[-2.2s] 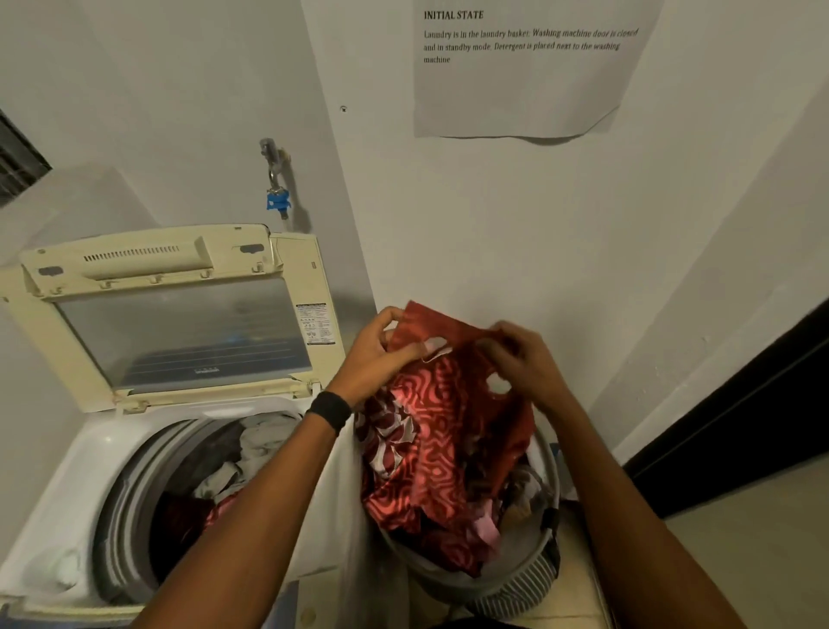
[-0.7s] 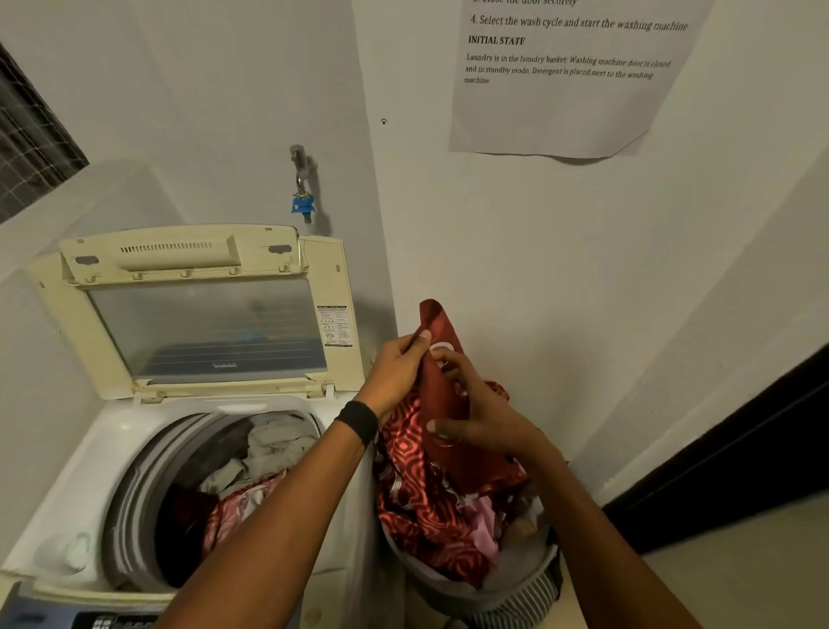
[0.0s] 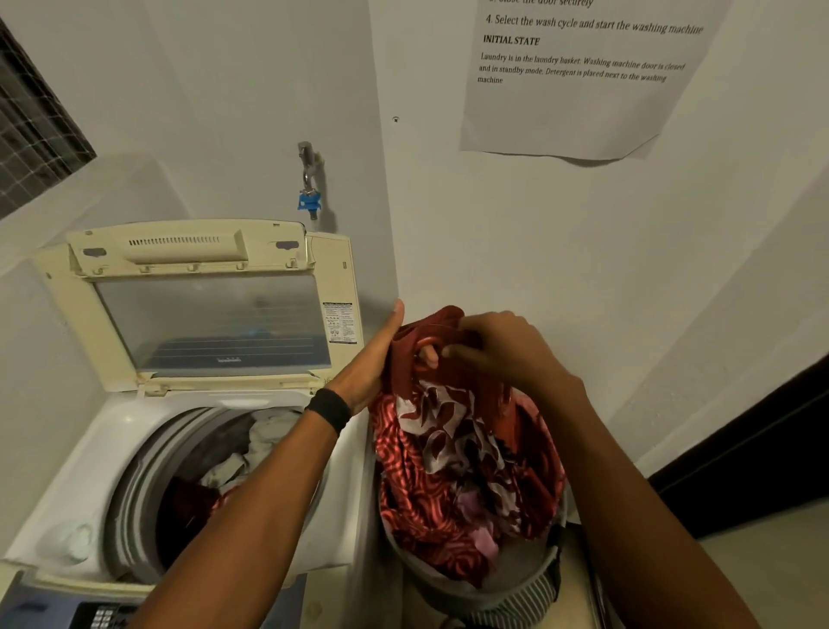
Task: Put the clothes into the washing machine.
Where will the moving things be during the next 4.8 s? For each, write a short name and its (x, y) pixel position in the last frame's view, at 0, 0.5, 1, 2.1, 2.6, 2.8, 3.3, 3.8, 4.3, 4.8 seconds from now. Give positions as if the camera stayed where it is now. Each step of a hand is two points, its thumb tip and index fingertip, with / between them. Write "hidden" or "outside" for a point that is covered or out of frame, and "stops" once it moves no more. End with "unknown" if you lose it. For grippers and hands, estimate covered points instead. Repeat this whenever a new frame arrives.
red patterned curtain: (453, 441) (443, 425) (437, 452) (440, 432) (437, 451) (434, 453) (450, 441) (443, 459) (444, 435) (439, 450)
left hand: (400, 305)/(442, 344) (387, 318)/(393, 327) (434, 329)/(438, 340) (400, 331)/(403, 338) (437, 320)/(438, 334) (431, 330)/(422, 337) (424, 332)/(429, 342) (427, 388)/(432, 373) (422, 352)/(413, 346) (434, 350)/(435, 344)
right hand: (446, 348)/(464, 348) (488, 393)/(503, 396) (421, 369)/(411, 353) (464, 376)/(458, 356) (433, 371)/(425, 337) (427, 380)/(421, 338) (441, 371)/(430, 363) (418, 377)/(434, 365) (478, 353)/(498, 361) (426, 373)/(427, 339)

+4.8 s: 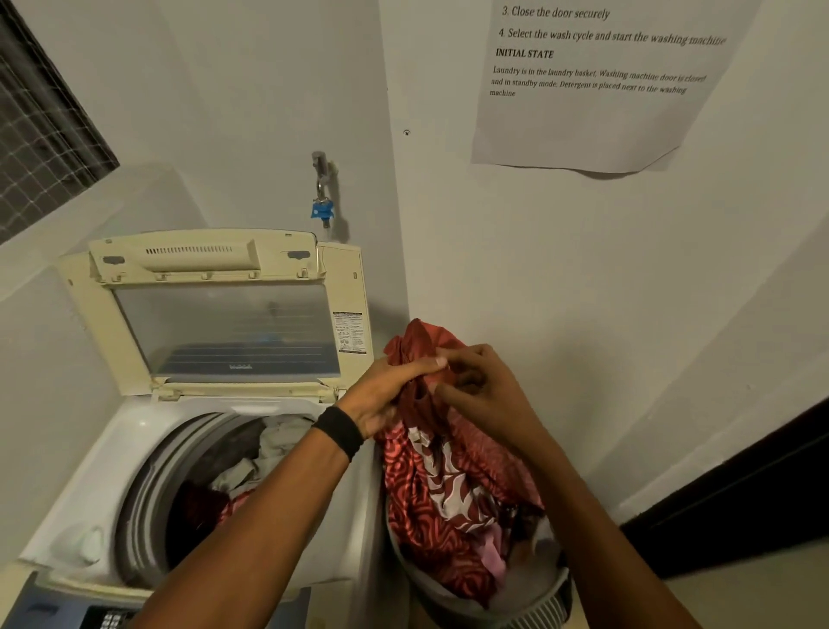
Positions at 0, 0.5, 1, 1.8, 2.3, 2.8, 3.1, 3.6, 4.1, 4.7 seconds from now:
red patterned curtain: (447, 467) (441, 410) (466, 433) (449, 402) (453, 440) (425, 409) (468, 399) (444, 421) (432, 385) (443, 376)
left hand: (443, 365)/(444, 358) (477, 304)/(468, 291) (459, 313)/(442, 301) (393, 295)/(350, 280) (462, 335)/(443, 314) (416, 296)/(383, 284) (429, 332)/(399, 316) (455, 331)/(440, 322) (401, 309)/(393, 306) (447, 350)/(417, 311)
right hand: (434, 387)/(436, 352) (400, 474)/(409, 428) (463, 335)/(474, 304) (477, 397)/(479, 354) (449, 322)/(453, 318) (430, 467)/(437, 418) (508, 323)/(545, 290) (464, 309)/(433, 316) (450, 422)/(452, 391) (447, 315)/(467, 293)

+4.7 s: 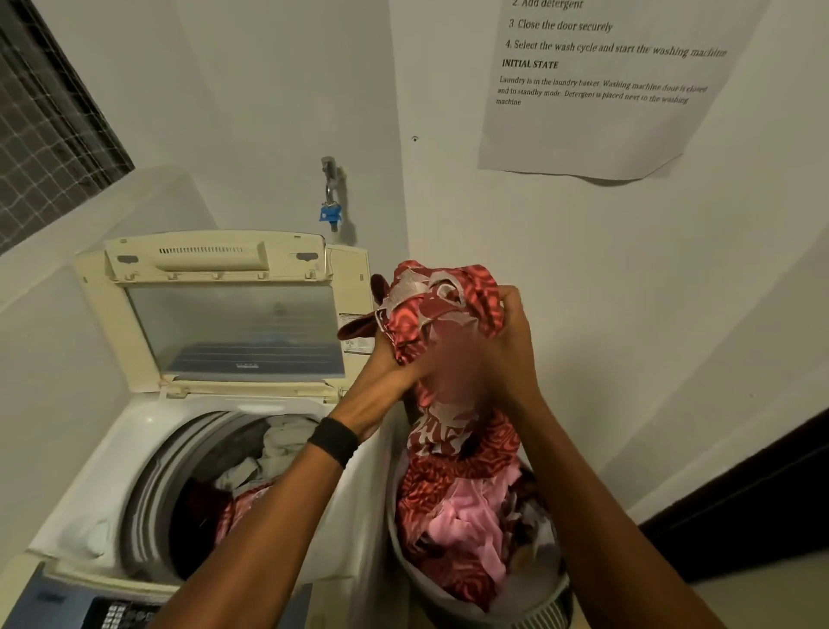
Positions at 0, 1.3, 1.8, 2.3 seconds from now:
red patterned curtain: (447, 376) (460, 410) (472, 409) (484, 407)
left hand: (451, 349)/(422, 312) (431, 364)/(428, 346) unknown

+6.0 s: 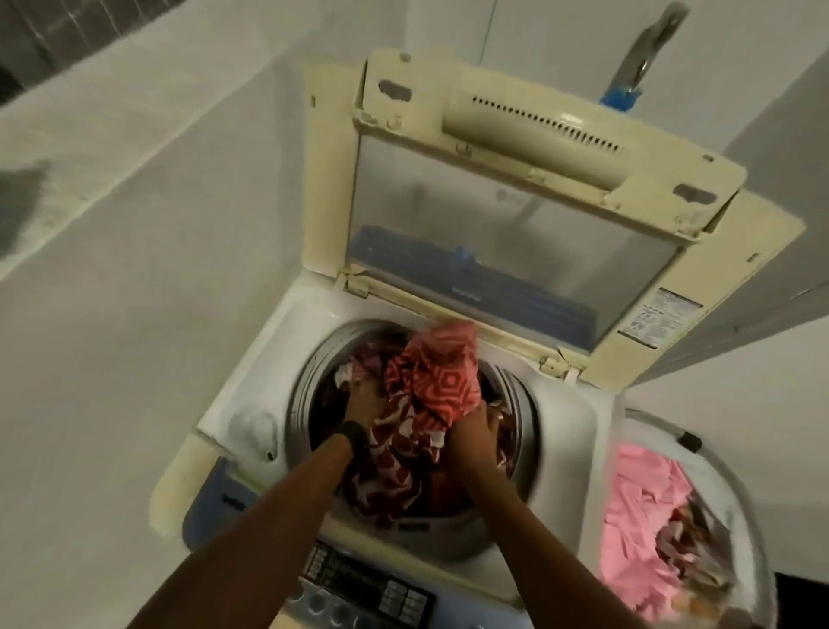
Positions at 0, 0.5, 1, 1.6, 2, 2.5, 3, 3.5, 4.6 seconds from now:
red patterned curtain: (421, 415) (405, 432) (399, 442) (384, 446) (400, 448) (427, 450) (410, 428) stops
pink curtain with metal eyelets: (641, 525) (641, 525) (641, 525) (641, 525) (641, 525) (641, 525) (641, 525) (647, 529) (684, 552)
left hand: (397, 391)/(377, 383) (370, 398)/(367, 357) (397, 401)/(398, 386) (375, 432)/(388, 379) unknown
right hand: (430, 431)/(449, 392) (418, 414)/(430, 402) (447, 385)/(471, 361) (409, 421)/(426, 367) unknown

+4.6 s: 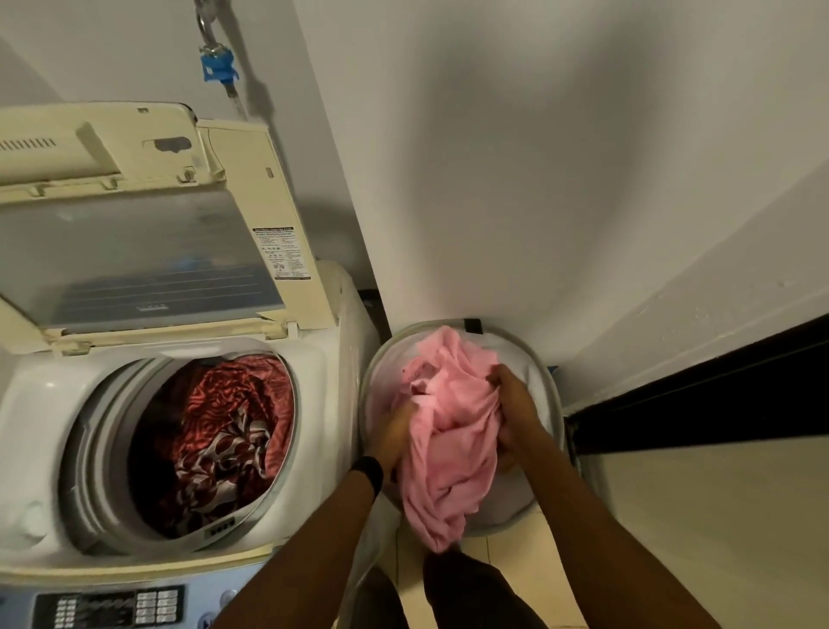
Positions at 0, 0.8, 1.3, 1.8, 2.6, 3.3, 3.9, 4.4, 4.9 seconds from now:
pink curtain with metal eyelets: (449, 428) (450, 441) (450, 446) (455, 449) (451, 465) (446, 457) (438, 459) (440, 452) (437, 427)
left hand: (423, 404)/(423, 410) (466, 440)/(469, 448) (437, 391)/(437, 390) (428, 382)/(430, 408) (454, 433)/(469, 419) (434, 395)/(445, 340) (449, 398)/(431, 330) (482, 350)/(483, 325) (430, 271)/(439, 301)
right hand: (486, 365)/(472, 377) (457, 409)/(472, 407) (456, 452)/(441, 442) (476, 395)/(467, 396) (462, 349)/(453, 362) (493, 367)/(489, 388) (475, 332)/(489, 324) (490, 296)/(501, 298) (464, 293)/(457, 304)

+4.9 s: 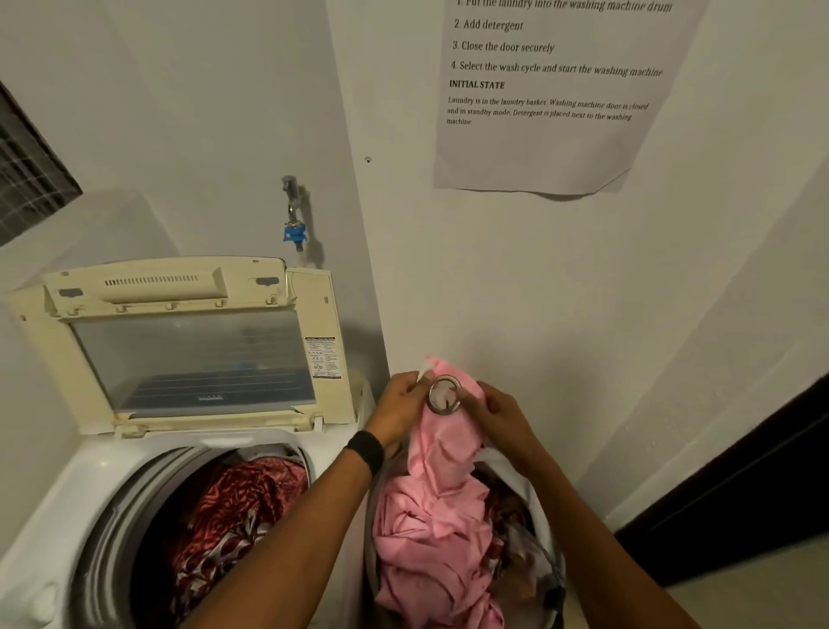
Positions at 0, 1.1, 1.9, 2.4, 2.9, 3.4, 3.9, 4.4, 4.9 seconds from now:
pink curtain with metal eyelets: (437, 506) (432, 465) (417, 492) (419, 498) (403, 482) (450, 437) (439, 461) (436, 487) (438, 487)
left hand: (434, 372)/(441, 396) (403, 346)/(400, 356) (404, 334)/(415, 350) (416, 367)/(424, 389) (388, 343)/(397, 337) (379, 323)/(381, 339) (381, 349)/(385, 362) (408, 344)/(421, 369) (404, 360)/(401, 368)
right hand: (459, 389)/(455, 399) (467, 352)/(492, 368) (436, 444)/(440, 440) (434, 378)/(441, 381) (434, 435)/(442, 437) (490, 280)/(504, 299) (494, 326)/(497, 340) (411, 411)/(407, 371) (457, 407)/(458, 408)

